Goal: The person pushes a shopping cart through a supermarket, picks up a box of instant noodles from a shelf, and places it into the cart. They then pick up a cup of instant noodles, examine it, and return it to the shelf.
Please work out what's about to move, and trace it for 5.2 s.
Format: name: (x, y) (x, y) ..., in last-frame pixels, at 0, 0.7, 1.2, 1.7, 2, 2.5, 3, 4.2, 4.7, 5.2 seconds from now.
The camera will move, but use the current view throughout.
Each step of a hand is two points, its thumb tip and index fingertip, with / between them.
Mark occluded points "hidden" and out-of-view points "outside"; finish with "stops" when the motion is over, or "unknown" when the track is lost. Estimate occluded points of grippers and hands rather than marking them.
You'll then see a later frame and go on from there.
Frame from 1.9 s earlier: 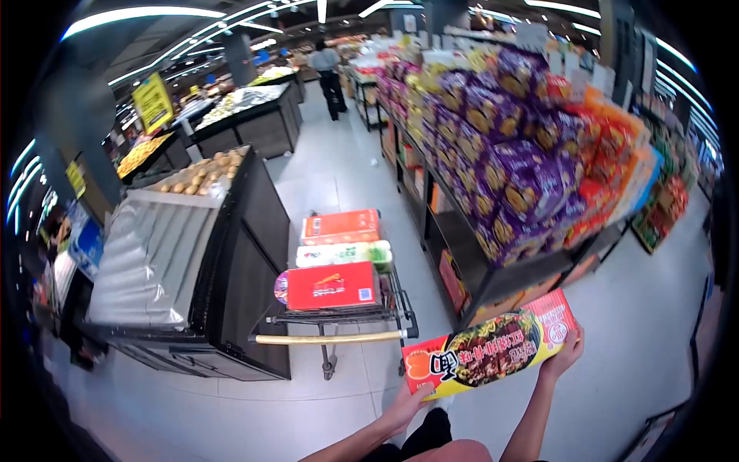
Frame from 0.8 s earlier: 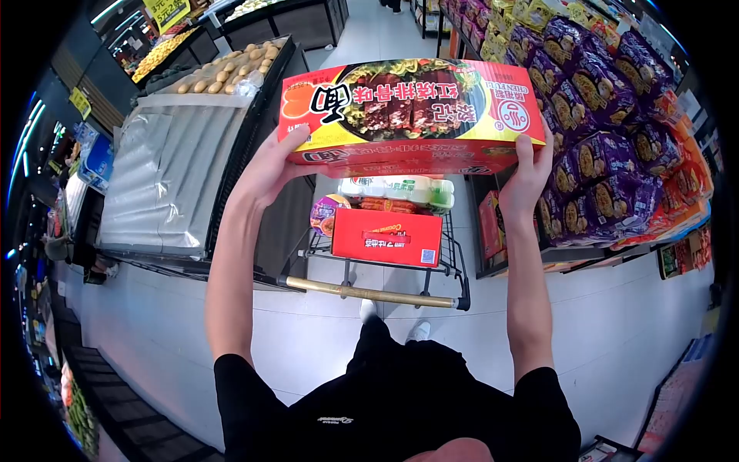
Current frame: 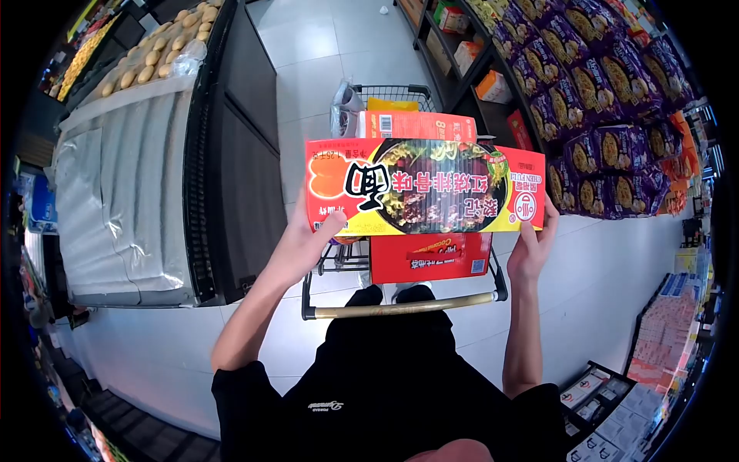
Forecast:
red and yellow instant noodle box: (425, 187) (414, 185) (418, 170) (419, 169) (415, 156) (415, 175) (434, 226) (457, 383) (473, 423) (510, 427)
shopping cart with gold handle: (402, 231) (402, 231) (402, 231) (402, 207) (402, 198) (397, 208) (411, 246) (415, 339) (435, 371) (467, 380)
left hand: (346, 207)/(325, 173) (332, 203)/(313, 172) (336, 210)/(321, 182) (349, 313)/(341, 298) (348, 316)/(335, 308) (342, 324)/(335, 318) (328, 354)/(326, 345) (308, 359)/(311, 352) (343, 386)/(347, 379) (398, 401)/(401, 395)
right hand: (525, 217)/(542, 193) (508, 207)/(514, 186) (512, 201)/(510, 185) (480, 298)/(486, 293) (465, 306)/(470, 294) (469, 313)/(469, 302) (453, 358)/(455, 352) (357, 437)/(360, 435) (363, 455)/(365, 453) (405, 461)/(407, 459)

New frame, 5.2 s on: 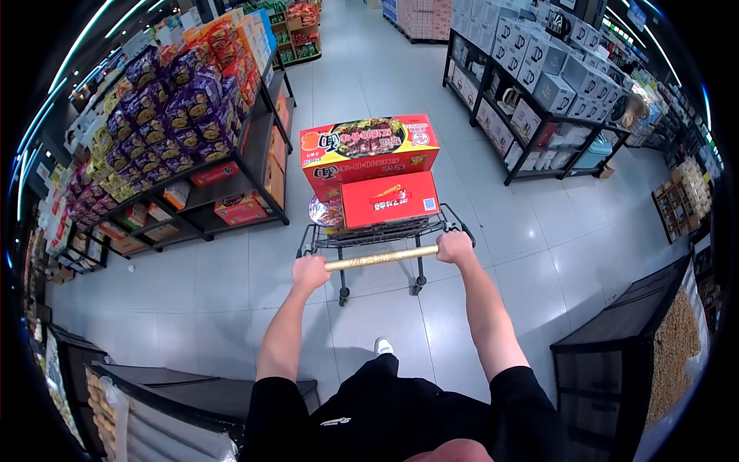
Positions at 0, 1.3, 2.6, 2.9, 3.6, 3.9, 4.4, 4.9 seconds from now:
red and yellow instant noodle box: (369, 148) (387, 92) (403, 108) (411, 122) (389, 84) stops
shopping cart with gold handle: (379, 206) (396, 155) stops
orange and pink tissue pack: hidden hidden (393, 91) (393, 91) (381, 71) (383, 64) (383, 77) (377, 49)
left hand: (325, 270)/(323, 268) (349, 150)/(341, 139) (373, 114)/(350, 107) (342, 112)/(343, 121) (368, 80)/(362, 83) (367, 77)/(360, 71) (371, 106)/(366, 94) (348, 113)/(348, 104)
right hand: (444, 252)/(443, 251) (465, 128)/(460, 121) (455, 113)/(453, 117) (447, 98)/(448, 98) (409, 68)/(410, 72) (414, 70)/(415, 68) (413, 101)/(414, 94) (440, 106)/(438, 99)

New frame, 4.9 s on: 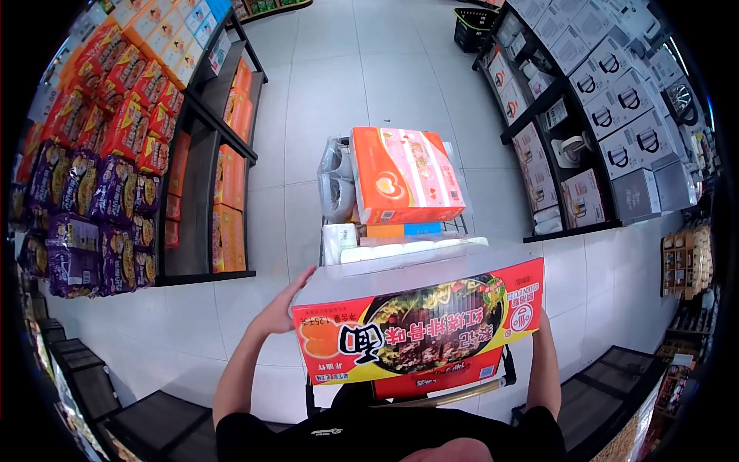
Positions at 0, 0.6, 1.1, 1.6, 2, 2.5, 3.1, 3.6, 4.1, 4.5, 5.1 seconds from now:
red and yellow instant noodle box: (420, 316) (432, 238) (413, 233) (420, 274) (431, 286) (464, 369) (467, 322) (464, 209) (436, 97) (420, 39) outside
shopping cart with gold handle: (402, 277) (402, 277) (402, 277) (402, 277) (402, 277) (401, 281) (389, 256) (394, 207) (391, 157) (381, 119) (367, 76)
orange and pink tissue pack: (405, 176) (405, 176) (405, 176) (405, 176) (405, 176) (477, 326) hidden hidden hidden hidden hidden
left hand: (317, 317)/(317, 275) (348, 293)/(328, 253) (342, 242)/(337, 243) (352, 289)/(343, 274) (348, 293)/(331, 264) (362, 430)/(354, 420) (340, 390)/(329, 383) (342, 335)/(331, 329) (341, 261)/(333, 257) (339, 197)/(331, 194) (333, 106)/(326, 106)
right hand: (500, 296)/(503, 269) (503, 263)/(506, 239) (485, 213)/(481, 215) (492, 249)/(489, 245) (491, 254)/(487, 244) (486, 402)/(492, 390) (482, 370)/(483, 363) (491, 313)/(493, 305) (493, 236)/(492, 231) (484, 174)/(482, 172) (457, 90)/(457, 90)

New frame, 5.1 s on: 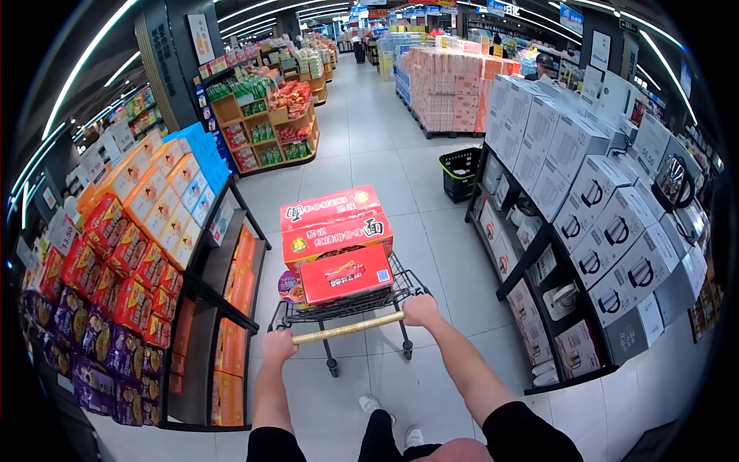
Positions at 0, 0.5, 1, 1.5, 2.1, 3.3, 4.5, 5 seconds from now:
red and yellow instant noodle box: (335, 225) (328, 176) (329, 148) (329, 126) (328, 111) (328, 90) (341, 78) (347, 74)
shopping cart with gold handle: (343, 280) (340, 230) (337, 198) (335, 174) (334, 151) (336, 120) (345, 104) (350, 98)
left hand: (294, 342)/(288, 341) (289, 273)/(286, 271) (290, 224)/(288, 222) (297, 186)/(295, 185) (302, 158)/(300, 158) (309, 121)/(308, 121) (319, 100)/(318, 100) (326, 94)/(326, 94)
right hand: (410, 318)/(413, 315) (389, 251)/(392, 251) (377, 207)/(379, 207) (370, 171)/(373, 172) (365, 145)/(366, 147) (355, 113)/(356, 114) (355, 97)/(356, 98) (360, 91)/(360, 92)

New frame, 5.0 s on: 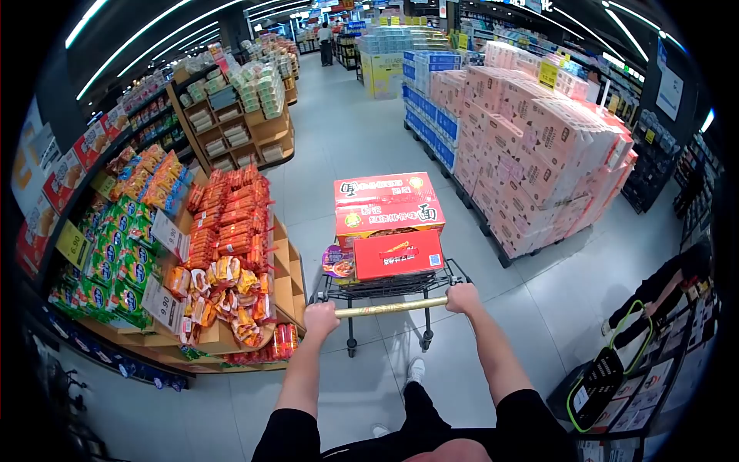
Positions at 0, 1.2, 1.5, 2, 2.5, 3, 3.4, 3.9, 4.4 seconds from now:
red and yellow instant noodle box: (388, 204) (380, 124) (378, 114) (374, 101) (370, 91) (365, 83) (361, 78) (359, 74) (358, 71)
shopping cart with gold handle: (389, 256) (383, 155) (381, 141) (376, 124) (374, 110) (368, 99) (364, 93) (359, 87) (355, 83)
left hand: (334, 315)/(331, 313) (349, 192)/(348, 191) (349, 172)/(347, 171) (349, 149)/(348, 148) (350, 131)/(348, 131) (346, 118)/(346, 118) (344, 108)/(343, 108) (339, 100)/(337, 99) (334, 95)/(333, 95)
right hand: (453, 302)/(453, 301) (431, 182)/(431, 183) (424, 165)/(424, 166) (416, 142)/(416, 143) (407, 124)/(407, 125) (397, 111)/(398, 111) (392, 104)/(393, 105) (383, 98)/(384, 99) (373, 93)/(375, 94)

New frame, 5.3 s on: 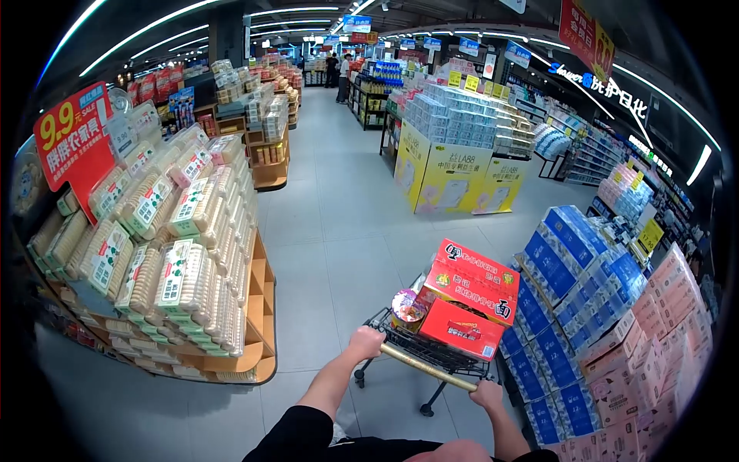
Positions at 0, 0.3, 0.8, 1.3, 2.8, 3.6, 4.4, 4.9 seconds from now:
red and yellow instant noodle box: (475, 282) (462, 266) (452, 241) (430, 208) (427, 203) (432, 196) (411, 179) (389, 172)
shopping cart with gold handle: (450, 326) (435, 304) (423, 274) (401, 233) (394, 208) (403, 194) (393, 180) (383, 175)
left hand: (376, 347)/(376, 343) (366, 316)/(363, 313) (357, 274)/(357, 272) (352, 242)/(351, 239) (368, 185)/(368, 182) (389, 175)/(391, 176) (400, 169)/(403, 170) (406, 172)/(408, 172)
right hand: (472, 393)/(475, 391) (448, 379)/(457, 377) (424, 351)/(424, 355) (388, 267)/(385, 275) (341, 229)/(341, 234) (356, 194)/(357, 200) (355, 179)/(354, 182) (354, 167)/(352, 170)

